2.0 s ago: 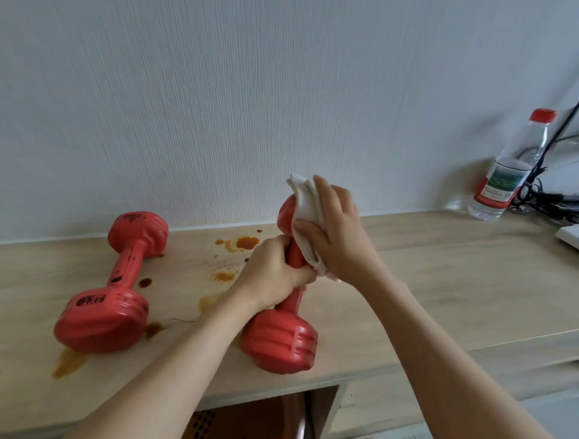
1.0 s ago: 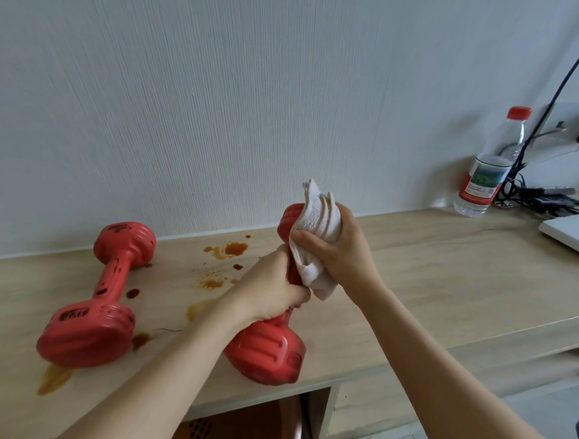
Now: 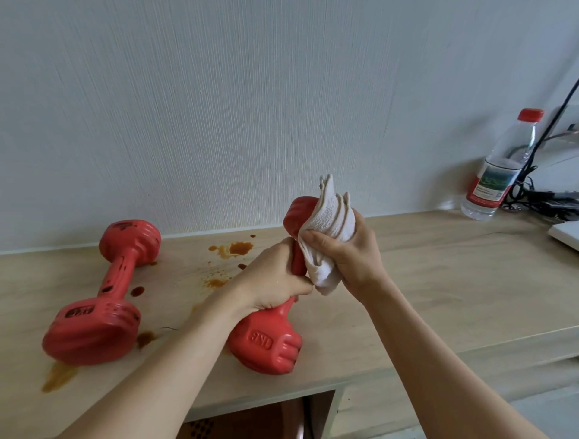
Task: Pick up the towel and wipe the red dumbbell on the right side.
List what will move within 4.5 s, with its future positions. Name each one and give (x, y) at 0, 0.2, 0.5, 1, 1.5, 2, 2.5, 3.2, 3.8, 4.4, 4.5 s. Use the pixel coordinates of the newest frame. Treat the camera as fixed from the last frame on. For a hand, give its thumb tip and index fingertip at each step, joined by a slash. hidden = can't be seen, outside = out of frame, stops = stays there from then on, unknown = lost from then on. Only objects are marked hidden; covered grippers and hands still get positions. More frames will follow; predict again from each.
red dumbbell: (289, 284) (298, 285) (294, 275) (296, 279) (270, 249) (240, 228) (250, 208) (244, 217) (266, 221) (371, 226) (389, 225)
white towel: (326, 233) (338, 236) (333, 228) (336, 227) (351, 237) (296, 256) (309, 291) (345, 252) (341, 266) (455, 249) (476, 250)
left hand: (311, 285)/(315, 259) (318, 293)/(325, 265) (307, 273)/(302, 252) (317, 291)/(323, 260) (296, 243)/(283, 236) (252, 211)/(249, 218) (262, 199)/(257, 201) (249, 198)/(242, 208) (281, 214)/(277, 218) (403, 217)/(406, 222) (422, 217)/(423, 219)
right hand: (303, 236)/(318, 213) (313, 242)/(316, 219) (308, 233)/(330, 208) (313, 238)/(314, 211) (352, 218)/(334, 230) (287, 244)/(290, 232) (297, 221)/(281, 238) (365, 221)/(335, 220) (367, 225)/(330, 233) (472, 214)/(449, 236) (481, 225)/(474, 233)

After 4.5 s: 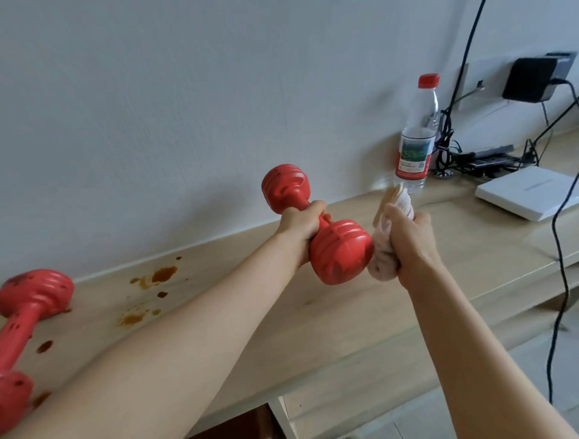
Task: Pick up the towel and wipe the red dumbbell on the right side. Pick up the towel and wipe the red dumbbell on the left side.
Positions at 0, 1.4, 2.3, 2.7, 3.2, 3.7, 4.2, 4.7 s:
red dumbbell: (311, 220) (356, 212) (348, 214) stops
red dumbbell: (15, 337) (15, 337) (15, 337) (15, 337) (15, 337) (16, 344) (111, 323) (92, 341)
white towel: (388, 232) (424, 226) (392, 203) (232, 251) (87, 309) (82, 309) (148, 285) (119, 298)
left hand: (326, 209)/(326, 212) (372, 217)/(369, 217) (348, 215)/(328, 208) (191, 252)/(187, 241) outside (11, 350)/outside (97, 336)/(99, 346) (53, 427)/(69, 359)
right hand: (385, 206)/(387, 214) (427, 207)/(431, 211) (396, 198)/(410, 192) (222, 242)/(232, 223) (63, 308)/(77, 290) (28, 289)/(81, 285) (105, 266)/(137, 244) (124, 297)/(112, 283)

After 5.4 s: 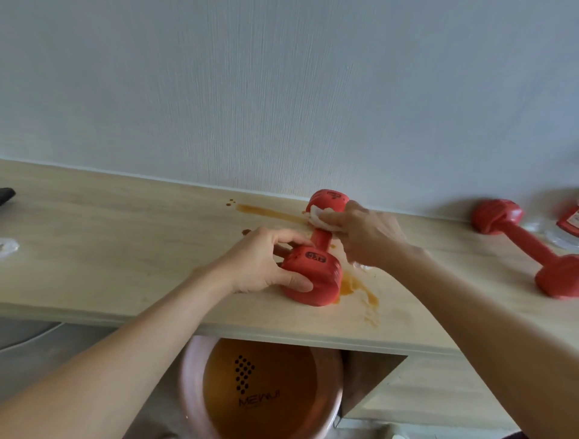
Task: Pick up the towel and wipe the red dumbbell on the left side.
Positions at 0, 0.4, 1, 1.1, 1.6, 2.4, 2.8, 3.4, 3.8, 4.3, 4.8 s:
red dumbbell: (320, 243) (320, 242) (322, 243) (323, 244) (326, 248) (306, 243) (306, 241) (317, 243) (311, 243) (302, 238) (286, 241)
white towel: (327, 222) (315, 221) (349, 260) (353, 263) (351, 267) (312, 232) (331, 268) (343, 265) (326, 239) (328, 251) (293, 229)
left hand: (317, 290)/(321, 244) (314, 290)/(307, 250) (314, 289)/(303, 252) (316, 290)/(305, 253) (314, 291)/(305, 256) (280, 291)/(276, 247) (296, 298)/(303, 240) (303, 301)/(302, 245) (302, 301)/(314, 239) (297, 298)/(300, 242) (278, 302)/(265, 258)
right hand: (335, 228)/(308, 214) (335, 225)/(303, 220) (336, 257)/(295, 241) (343, 265)/(298, 247) (337, 259)/(299, 243) (318, 237)/(290, 224) (310, 248)/(280, 244) (326, 247)/(287, 241) (326, 245)/(297, 231) (320, 242)/(286, 231) (305, 242)/(264, 221)

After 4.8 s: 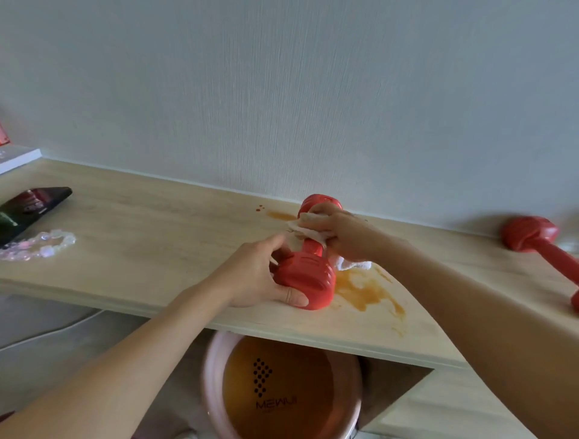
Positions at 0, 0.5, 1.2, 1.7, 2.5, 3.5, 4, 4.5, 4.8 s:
red dumbbell: (313, 248) (316, 249) (319, 247) (320, 246) (320, 245) (323, 214) (338, 225) (344, 227) (343, 227)
white towel: (321, 236) (341, 265) (324, 234) (326, 231) (387, 248) (399, 167) (389, 179) (399, 188) (395, 189)
left hand: (309, 305)/(297, 263) (309, 305)/(311, 252) (316, 301)/(311, 252) (317, 301)/(311, 253) (334, 217)/(325, 240) (347, 192)/(342, 192) (358, 210)/(352, 201) (363, 216)/(360, 204) (366, 217)/(360, 206)
right hand: (332, 250)/(294, 227) (332, 258)/(289, 243) (336, 243)/(307, 213) (331, 253)/(304, 217) (392, 236)/(373, 213) (404, 171)/(410, 128) (404, 150)/(382, 156) (415, 153)/(383, 148) (414, 150)/(382, 153)

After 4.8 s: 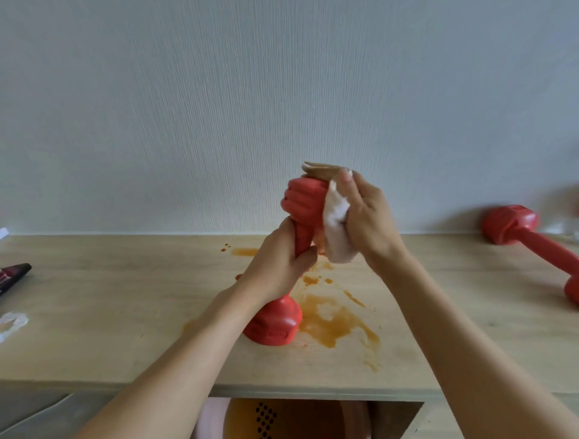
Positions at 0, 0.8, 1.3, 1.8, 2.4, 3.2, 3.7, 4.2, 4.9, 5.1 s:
red dumbbell: (293, 260) (282, 255) (290, 256) (284, 254) (280, 252) (284, 254) (290, 256) (288, 259) (287, 255) (284, 254)
white towel: (335, 213) (317, 219) (333, 238) (327, 241) (322, 235) (327, 231) (335, 233) (342, 237) (327, 226) (321, 226)
left hand: (315, 246)/(307, 234) (300, 232)/(295, 229) (308, 238)/(303, 233) (299, 234)/(297, 231) (296, 236)/(295, 231) (308, 235)/(299, 235) (304, 244)/(303, 240) (314, 252)/(307, 266) (310, 228)/(305, 231) (306, 225)/(302, 230)
right hand: (342, 172)/(316, 178) (324, 206)/(325, 201) (342, 215)/(343, 215) (332, 207)/(332, 212) (328, 201)/(325, 205) (332, 191)/(334, 194) (348, 191)/(353, 203) (333, 201)/(336, 209) (343, 188)/(336, 195) (339, 188)/(332, 194)

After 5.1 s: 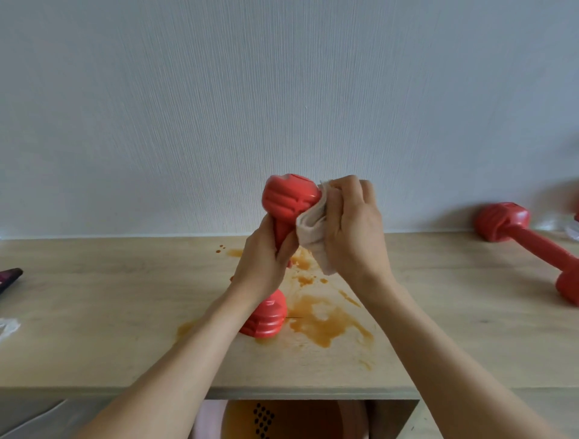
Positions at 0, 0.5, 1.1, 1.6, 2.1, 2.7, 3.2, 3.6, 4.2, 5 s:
red dumbbell: (278, 254) (276, 256) (273, 257) (276, 255) (274, 254) (275, 259) (272, 261) (271, 262) (267, 261) (274, 271)
white towel: (314, 226) (320, 228) (309, 233) (315, 236) (315, 241) (324, 240) (321, 245) (316, 240) (310, 240) (325, 249)
left hand: (299, 225)/(295, 230) (301, 227)/(296, 234) (293, 222)/(291, 230) (297, 223)/(293, 230) (294, 222)/(289, 226) (300, 234)/(295, 231) (295, 230)/(291, 224) (292, 229)/(289, 237) (289, 227)/(283, 239) (302, 242)/(294, 248)
right hand: (331, 188)/(324, 193) (332, 192)/(321, 193) (311, 200)/(317, 204) (326, 192)/(323, 199) (320, 201)/(322, 209) (327, 202)/(329, 206) (321, 218)/(323, 211) (326, 214)/(322, 209) (315, 213)/(316, 209) (327, 222)/(325, 220)

